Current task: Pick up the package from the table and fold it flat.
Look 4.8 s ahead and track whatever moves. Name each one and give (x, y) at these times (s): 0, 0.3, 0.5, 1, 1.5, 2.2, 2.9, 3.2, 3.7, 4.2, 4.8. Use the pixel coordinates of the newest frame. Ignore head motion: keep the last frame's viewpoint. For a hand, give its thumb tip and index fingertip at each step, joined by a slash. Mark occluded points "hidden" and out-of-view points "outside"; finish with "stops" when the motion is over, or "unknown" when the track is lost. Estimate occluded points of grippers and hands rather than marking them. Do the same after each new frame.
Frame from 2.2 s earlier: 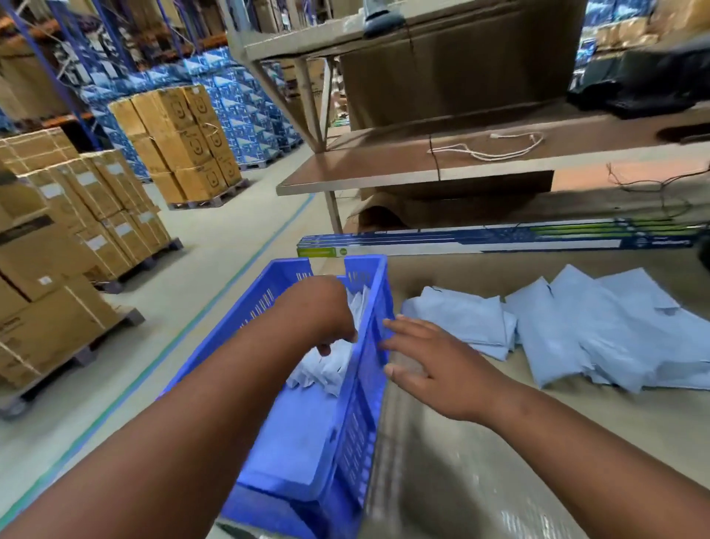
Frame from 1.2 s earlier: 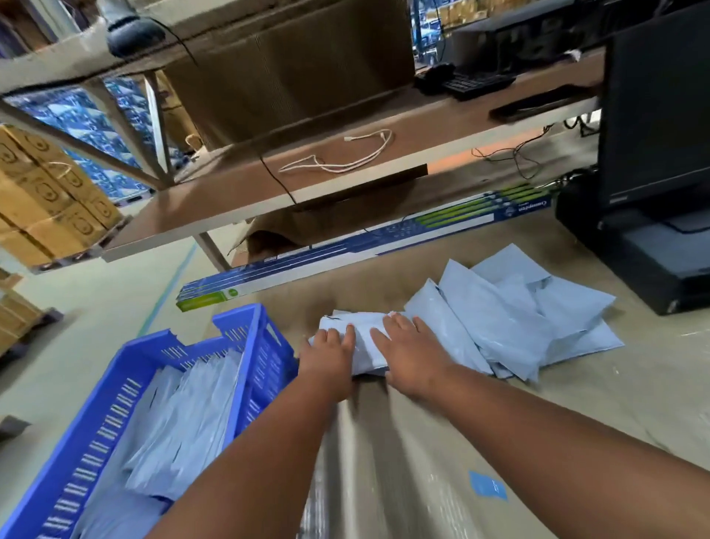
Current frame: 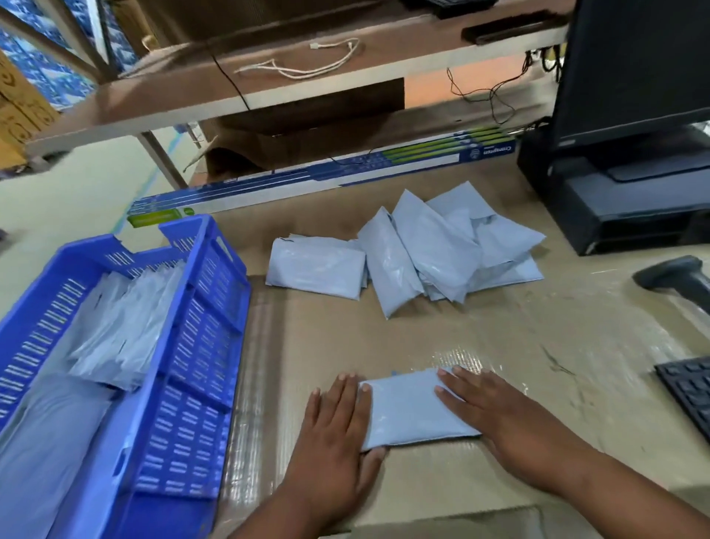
pale grey plastic mailer package: (414, 408) (423, 415) (398, 419) (411, 425) (415, 422) (406, 431) (390, 426) (406, 416) (399, 410) (405, 410) (395, 402)
left hand: (381, 445)/(365, 387) (383, 441)/(361, 386) (340, 408)/(326, 397) (356, 402)/(345, 399) (351, 400)/(344, 407) (343, 396)/(337, 405) (334, 390)/(323, 398) (348, 394)/(337, 398) (335, 350)/(331, 361) (348, 359)/(346, 365) (323, 376)/(322, 384)
right hand: (493, 414)/(442, 388) (487, 454)/(459, 396) (426, 425)/(414, 376) (363, 394)/(368, 391) (352, 363)/(352, 365) (342, 366)/(348, 371) (340, 336)/(353, 352) (332, 325)/(347, 341) (360, 373)/(379, 369) (367, 378)/(390, 374) (391, 372)/(405, 369)

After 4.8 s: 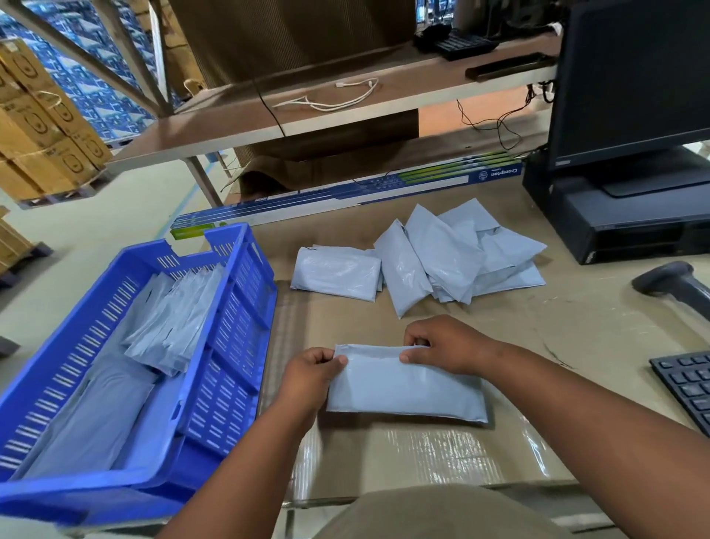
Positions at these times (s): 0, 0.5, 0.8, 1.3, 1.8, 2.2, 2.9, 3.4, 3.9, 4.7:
pale grey plastic mailer package: (406, 385) (404, 397) (421, 397) (381, 398) (372, 395) (395, 392) (392, 394) (421, 392) (425, 389) (399, 392)
left hand: (342, 361)/(341, 368) (326, 377)/(329, 381) (418, 378)/(415, 367) (441, 404)/(434, 363) (438, 400)/(432, 360) (389, 401)/(383, 367) (388, 399)/(381, 363) (360, 415)/(352, 375) (360, 417)/(350, 381) (408, 446)/(403, 394)
right hand: (402, 358)/(415, 356) (455, 350)/(446, 341) (452, 365)/(451, 346) (446, 393)/(444, 356) (445, 391)/(445, 356) (400, 401)/(395, 370) (398, 400)/(392, 362) (365, 418)/(364, 379) (369, 419)/(365, 378) (418, 445)/(418, 393)

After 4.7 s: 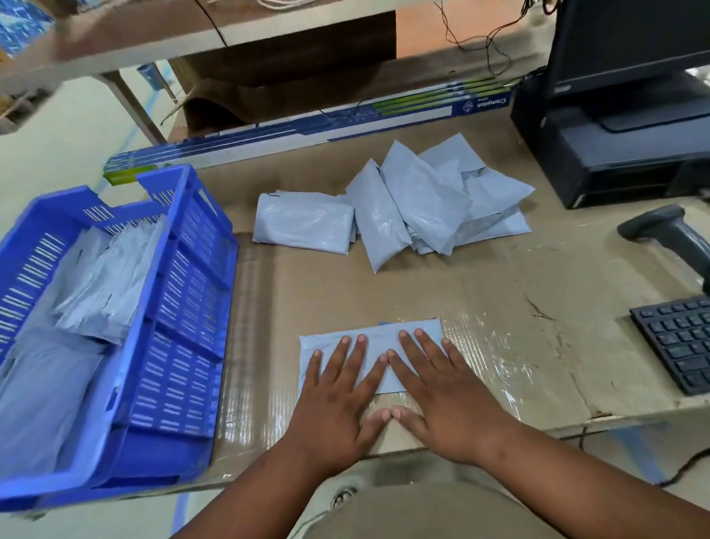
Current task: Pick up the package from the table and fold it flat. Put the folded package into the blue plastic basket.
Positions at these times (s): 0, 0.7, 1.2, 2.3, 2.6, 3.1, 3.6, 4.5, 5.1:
pale grey plastic mailer package: (375, 353) (376, 341) (366, 344) (364, 349) (364, 350) (362, 347) (365, 348) (293, 326) outside
left hand: (385, 409)/(380, 356) (351, 384)/(337, 335) (342, 388)/(331, 342) (319, 367)/(305, 328) (348, 349)/(338, 312) (368, 370)/(352, 326) (328, 374)/(307, 328) (288, 302)/(272, 309) outside
right hand: (395, 406)/(395, 353) (353, 385)/(343, 334) (343, 389)/(340, 340) (421, 340)/(426, 298) (397, 341)/(396, 296) (377, 366)/(376, 320) (437, 342)/(432, 302) (337, 272)/(358, 272) outside

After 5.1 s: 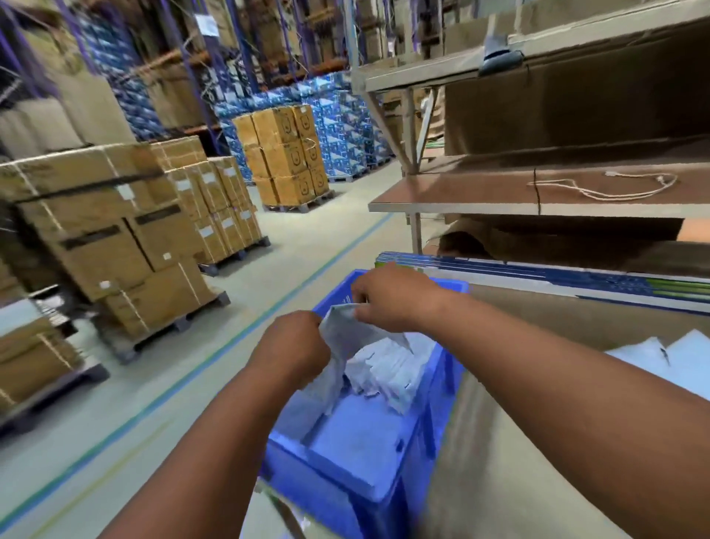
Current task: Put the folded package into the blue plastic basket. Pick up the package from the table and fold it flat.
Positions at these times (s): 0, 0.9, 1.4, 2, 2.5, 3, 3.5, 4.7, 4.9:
pale grey plastic mailer package: (333, 361) (321, 391) (320, 389) (322, 396) (324, 402) stops
left hand: (316, 347)/(314, 349) (281, 400)/(285, 388) (284, 386)/(288, 368) (479, 329)/(473, 317) (694, 450)/(658, 412) (660, 418)/(659, 414) outside (604, 533)/(571, 486) (608, 529)/(573, 482)
right hand: (355, 309)/(364, 308) (314, 373)/(312, 374) (331, 364)/(324, 355) (516, 346)/(508, 335) outside outside outside/(679, 497) outside/(624, 516) (621, 536)/(618, 505)

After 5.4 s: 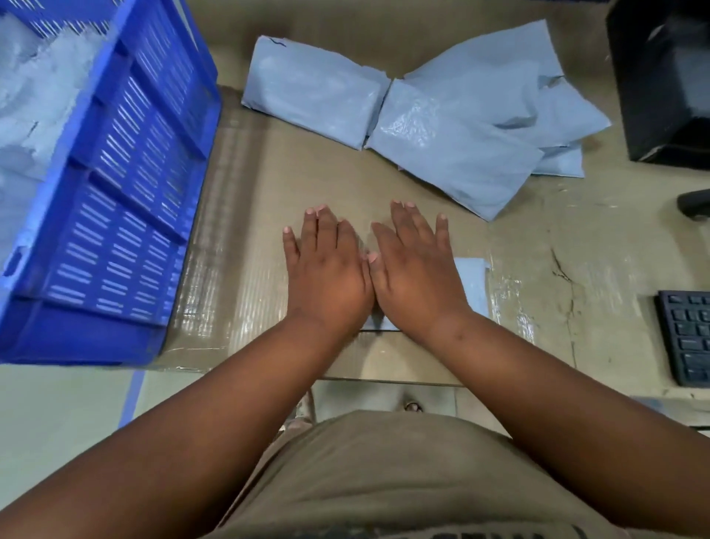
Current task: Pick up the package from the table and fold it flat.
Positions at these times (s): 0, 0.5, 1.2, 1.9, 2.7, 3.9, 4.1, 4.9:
pale grey plastic mailer package: (466, 289) (415, 268) (419, 289) (400, 304) (398, 305) (402, 306) (400, 304) (409, 299)
left hand: (362, 251)/(341, 226) (401, 262)/(384, 233) (406, 271)/(393, 247) (355, 341)/(346, 277) (409, 349)/(396, 275) (395, 302)/(396, 260) (390, 308)/(387, 258) (401, 300)/(406, 252)
right hand: (378, 250)/(380, 229) (416, 265)/(412, 241) (422, 274)/(417, 255) (359, 340)/(365, 277) (401, 339)/(414, 269) (402, 302)/(409, 261) (395, 310)/(416, 256) (402, 304)/(401, 254)

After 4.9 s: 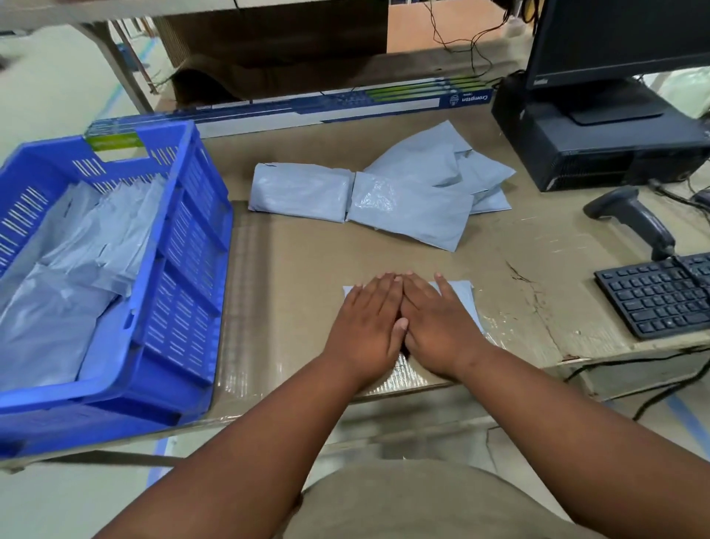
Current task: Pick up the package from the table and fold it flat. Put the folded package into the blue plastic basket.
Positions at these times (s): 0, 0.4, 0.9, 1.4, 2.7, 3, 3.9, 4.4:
pale grey plastic mailer package: (406, 308) (396, 313) (399, 314) (338, 274) (129, 334) (111, 319) (31, 317) (31, 317)
left hand: (401, 317)/(396, 281) (376, 334)/(355, 283) (386, 309)/(384, 278) (346, 280)/(320, 278) (26, 368)/(25, 346) (10, 347)/(3, 331) (195, 187)/(172, 177) (385, 200)/(377, 168)
right hand: (403, 322)/(393, 286) (407, 332)/(424, 282) (422, 325)/(421, 270) (378, 260)/(378, 238) (72, 321)/(57, 327) (39, 324)/(26, 323) (208, 196)/(204, 186) (393, 196)/(384, 174)

